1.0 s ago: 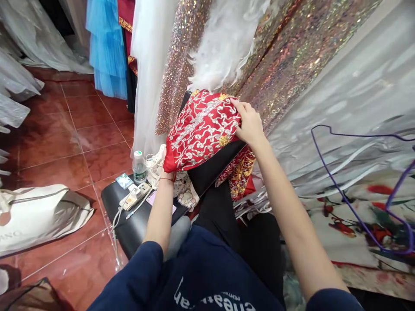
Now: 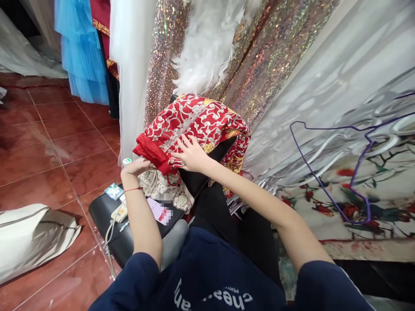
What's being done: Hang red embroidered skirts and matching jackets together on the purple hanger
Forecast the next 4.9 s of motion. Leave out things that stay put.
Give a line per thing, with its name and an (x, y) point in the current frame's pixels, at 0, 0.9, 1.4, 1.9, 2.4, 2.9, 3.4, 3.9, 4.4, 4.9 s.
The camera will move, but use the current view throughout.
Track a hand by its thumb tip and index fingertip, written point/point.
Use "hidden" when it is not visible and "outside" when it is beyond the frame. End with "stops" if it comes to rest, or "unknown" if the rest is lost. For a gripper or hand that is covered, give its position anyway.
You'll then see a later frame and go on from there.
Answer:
red embroidered skirt: (188, 131) (292, 151) (310, 188) (294, 186) (307, 189) (318, 191) (314, 192) (323, 185) (313, 184) (305, 186)
purple wire hanger: (344, 160) (344, 160) (344, 160) (344, 160) (344, 160) (334, 143) (329, 143) (336, 139) (338, 140) (340, 141)
right hand: (180, 164)/(170, 152) (346, 148)/(409, 126) (359, 196)/(355, 194) (323, 214)/(314, 218) (373, 222)/(358, 220) (406, 219)/(392, 217) (401, 219)/(389, 211) outside/(412, 181) (376, 168)/(374, 160) (375, 169)/(369, 163)

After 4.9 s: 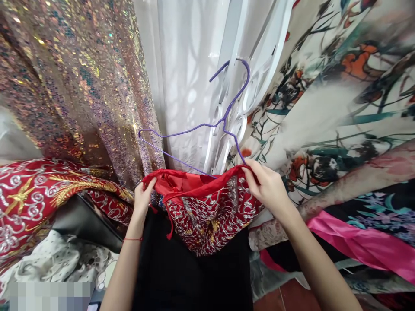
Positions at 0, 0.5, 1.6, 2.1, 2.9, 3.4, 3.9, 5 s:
red embroidered skirt: (206, 209) (203, 193) (203, 203) (204, 197) (213, 191) (215, 194) (216, 192) (216, 191)
purple wire hanger: (211, 147) (216, 140) (222, 141) (219, 135) stops
left hand: (155, 177)/(154, 177) (131, 132)/(131, 144) (160, 158)/(153, 161) (166, 148)/(159, 157) (177, 158)/(166, 165) (178, 158)/(166, 166) (179, 155)/(167, 162) unknown
right hand: (244, 170)/(239, 162) (256, 171)/(252, 162) (196, 162)/(200, 161) (179, 142)/(177, 144) (171, 185)/(171, 186) (165, 189)/(166, 197) (166, 190)/(167, 198) (168, 178)/(166, 188)

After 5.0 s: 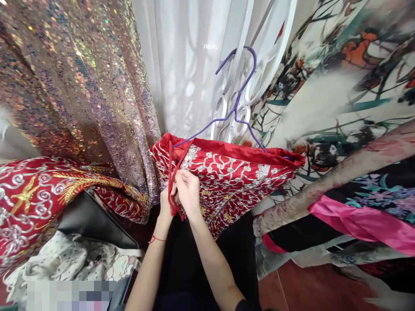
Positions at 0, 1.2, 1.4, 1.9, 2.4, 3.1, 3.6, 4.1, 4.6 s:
red embroidered skirt: (222, 181) (221, 182) (219, 183) (211, 182) (209, 180) (215, 175) (218, 177) (220, 180) (215, 175)
right hand: (174, 171)/(172, 182) (175, 168)/(173, 177) (173, 169)/(169, 180) (287, 165)/(280, 166) (265, 121)/(260, 137) (174, 171)/(176, 171) (175, 176)/(175, 185) unknown

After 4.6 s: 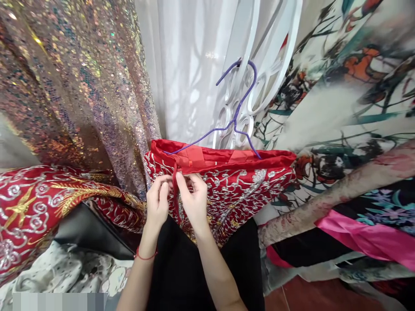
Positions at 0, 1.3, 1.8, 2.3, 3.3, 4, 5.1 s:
left hand: (168, 183)/(173, 181) (178, 179)/(177, 181) (177, 171)/(176, 175) unknown
right hand: (179, 174)/(175, 179) (172, 187)/(173, 193) (176, 197)/(173, 198) (169, 170)/(157, 176) (190, 180)/(176, 183) (180, 202)/(174, 181) (174, 183)/(181, 190)

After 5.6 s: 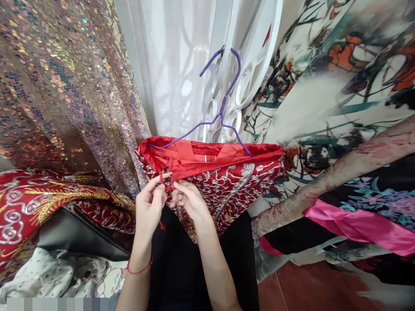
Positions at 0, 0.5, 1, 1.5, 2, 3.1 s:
red embroidered skirt: (213, 185) (212, 186) (205, 189) (204, 192) (207, 193) (207, 193)
left hand: (165, 184)/(169, 175) (162, 186)/(160, 178) (145, 163)/(143, 161) (153, 166)/(156, 170) (178, 181)/(172, 179) (140, 162)/(142, 157)
right hand: (171, 183)/(174, 190) (169, 194)/(165, 178) (190, 161)/(189, 168) (174, 175)/(169, 174) (174, 174)/(166, 174) (210, 159)/(197, 156)

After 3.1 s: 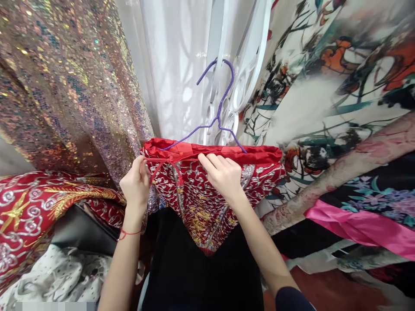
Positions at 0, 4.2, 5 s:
red embroidered skirt: (207, 194) (177, 236) (177, 236)
red embroidered jacket: (36, 207) outside (13, 232)
right hand: (209, 161)/(197, 158) (26, 257)/(29, 235) (35, 225)/(29, 219)

